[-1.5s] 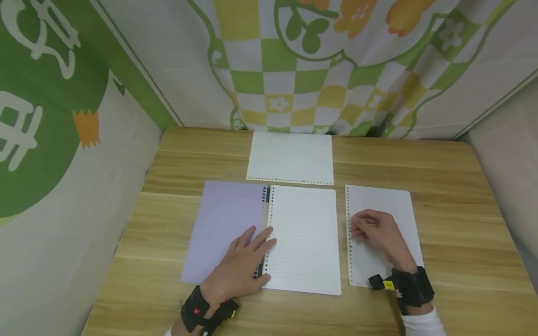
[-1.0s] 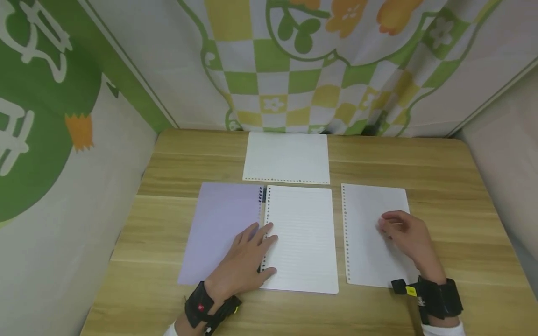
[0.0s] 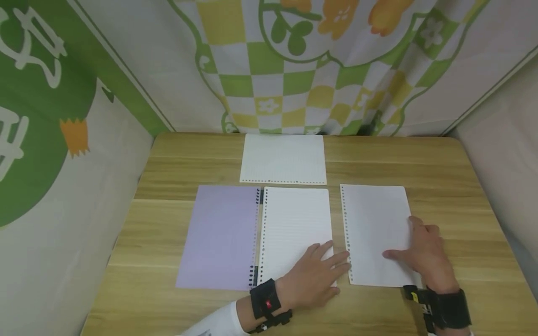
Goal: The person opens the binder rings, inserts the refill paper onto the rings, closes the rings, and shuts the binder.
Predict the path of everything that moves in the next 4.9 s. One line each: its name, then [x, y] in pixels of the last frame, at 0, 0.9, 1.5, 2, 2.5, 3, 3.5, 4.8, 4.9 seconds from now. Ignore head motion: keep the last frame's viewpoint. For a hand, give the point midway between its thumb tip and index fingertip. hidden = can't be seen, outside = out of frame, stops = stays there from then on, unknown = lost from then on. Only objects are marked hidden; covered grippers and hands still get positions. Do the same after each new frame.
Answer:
white punched refill sheet: [377, 234] [383, 234] [382, 231] [359, 238] [338, 242] [322, 238] [306, 234] [299, 237] [299, 237]
left hand: [335, 274] [337, 275] [331, 239] [316, 226] [297, 224] [281, 222] [262, 215] stops
right hand: [390, 234] [405, 230] [398, 235] [377, 238] [359, 233] [339, 228] [325, 225] [318, 226] [319, 226]

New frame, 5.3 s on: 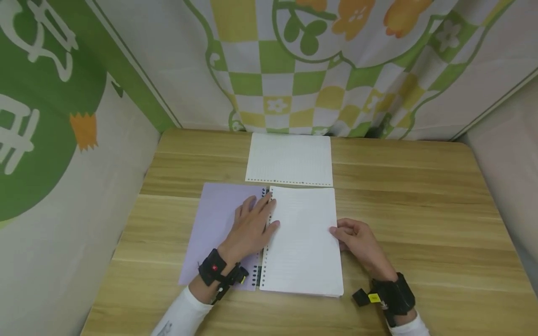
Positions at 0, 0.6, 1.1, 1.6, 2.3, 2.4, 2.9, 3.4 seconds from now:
left hand: [268, 209] [270, 208] [270, 225] [268, 260] [261, 281] [261, 281] [261, 282] [271, 259]
right hand: [323, 227] [324, 233] [324, 237] [324, 238] [326, 240] [330, 239] [327, 208] [309, 191]

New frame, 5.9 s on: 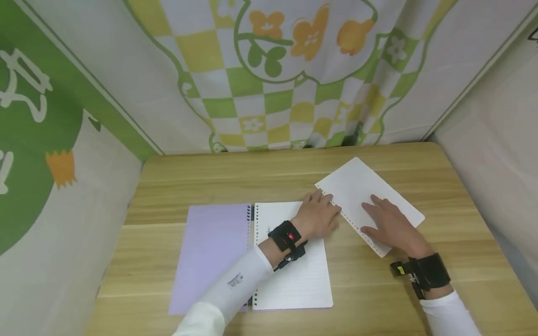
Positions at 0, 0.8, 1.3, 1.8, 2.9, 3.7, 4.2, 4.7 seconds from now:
stack of white punched refill paper: [368, 203] [353, 218] [345, 219] [328, 227] stops
white punched refill sheet: hidden hidden hidden hidden [373, 238] [374, 237] [369, 230] [367, 221]
left hand: [330, 214] [336, 256] [338, 271] [337, 272] [338, 273] [334, 260] [309, 236] [303, 231]
right hand: [352, 215] [351, 238] [351, 245] [377, 225] [391, 227] [393, 229] [390, 227] [390, 217]

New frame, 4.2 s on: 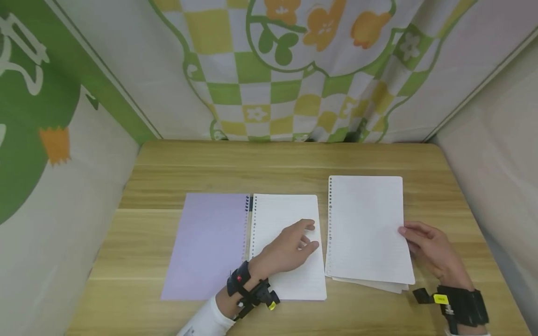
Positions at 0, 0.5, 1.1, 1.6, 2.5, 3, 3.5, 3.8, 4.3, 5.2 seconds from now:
white punched refill sheet: [367, 228] [366, 219] [336, 229] [311, 238] [288, 241] stops
left hand: [308, 230] [302, 225] [290, 219] [269, 228] [250, 223] [251, 223] [251, 222] [250, 226] [249, 258] unknown
right hand: [388, 226] [389, 215] [358, 223] [331, 226] [308, 229] [307, 230] [307, 230] [307, 232] [307, 232] [326, 230]

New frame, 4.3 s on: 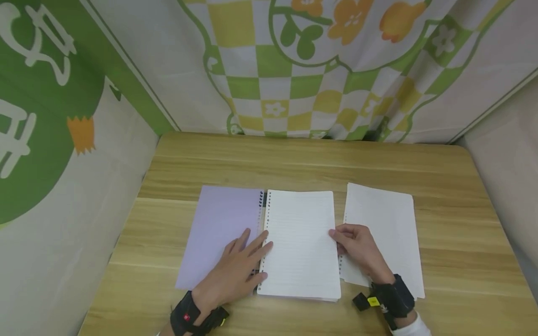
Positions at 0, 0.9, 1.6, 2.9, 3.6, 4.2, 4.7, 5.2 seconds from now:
white punched refill sheet: hidden hidden hidden [385, 239] [388, 240] [391, 240] [397, 232] [368, 235]
right hand: [321, 231] [341, 230] [392, 239] [407, 239] [413, 242] [419, 241] [413, 241] [388, 242]

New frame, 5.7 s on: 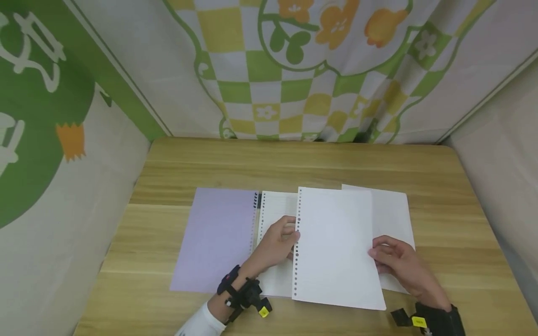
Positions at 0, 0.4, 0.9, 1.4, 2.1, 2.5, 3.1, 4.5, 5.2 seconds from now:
white punched refill sheet: [336, 246] [323, 249] [307, 248] [297, 243] stops
left hand: [292, 223] [280, 226] [264, 226] [255, 220] unknown
right hand: [359, 248] [348, 240] [331, 235] [320, 232] [317, 229] [318, 229] [318, 229] [322, 231] [367, 228]

